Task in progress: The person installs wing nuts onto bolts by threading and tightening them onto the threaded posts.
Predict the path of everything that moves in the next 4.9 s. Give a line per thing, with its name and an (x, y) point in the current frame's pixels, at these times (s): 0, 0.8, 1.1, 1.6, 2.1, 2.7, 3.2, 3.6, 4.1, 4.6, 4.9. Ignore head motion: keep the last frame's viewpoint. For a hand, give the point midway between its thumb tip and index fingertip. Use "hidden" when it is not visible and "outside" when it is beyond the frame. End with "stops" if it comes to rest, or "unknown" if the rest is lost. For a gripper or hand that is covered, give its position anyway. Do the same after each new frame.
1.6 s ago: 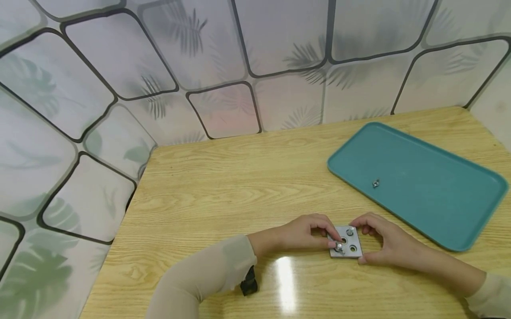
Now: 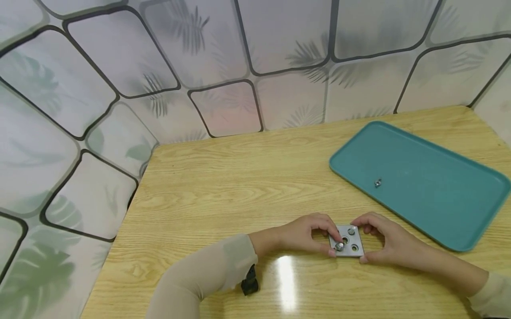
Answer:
left hand: (337, 248) (336, 239) (338, 244) (337, 246) (336, 240) (337, 249) (336, 238) (338, 246) (338, 241) stops

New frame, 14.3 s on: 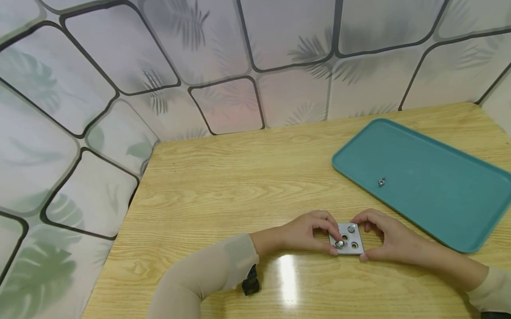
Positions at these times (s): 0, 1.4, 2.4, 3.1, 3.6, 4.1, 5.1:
left hand: (338, 247) (338, 243) (337, 239) (338, 248) (338, 247) (336, 237) (357, 193)

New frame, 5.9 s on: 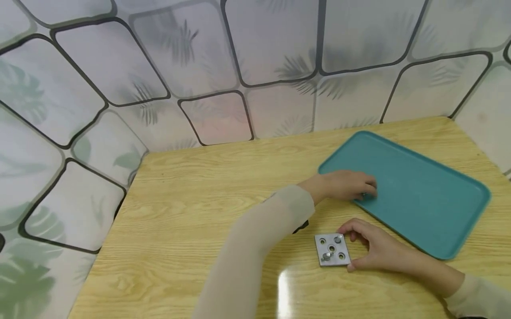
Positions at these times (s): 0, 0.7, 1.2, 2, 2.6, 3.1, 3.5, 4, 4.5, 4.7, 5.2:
metal wing nut: (364, 196) (364, 198) (362, 196) (344, 195) (321, 204) (325, 223) (332, 230) (337, 236) stops
left hand: (369, 199) (366, 202) (364, 199) (347, 198) (324, 206) (326, 224) (332, 232) (342, 239) stops

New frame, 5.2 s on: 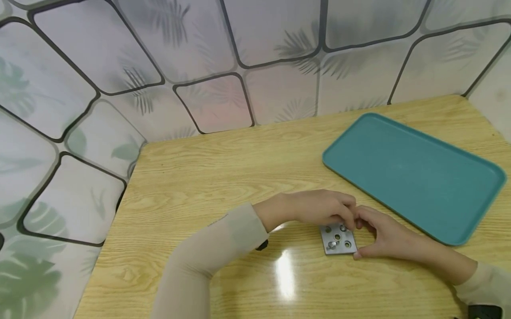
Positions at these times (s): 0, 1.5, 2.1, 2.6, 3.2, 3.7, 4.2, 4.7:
left hand: (350, 225) (348, 225) (346, 218) (345, 218) (346, 228) (339, 219) (336, 224) (341, 229)

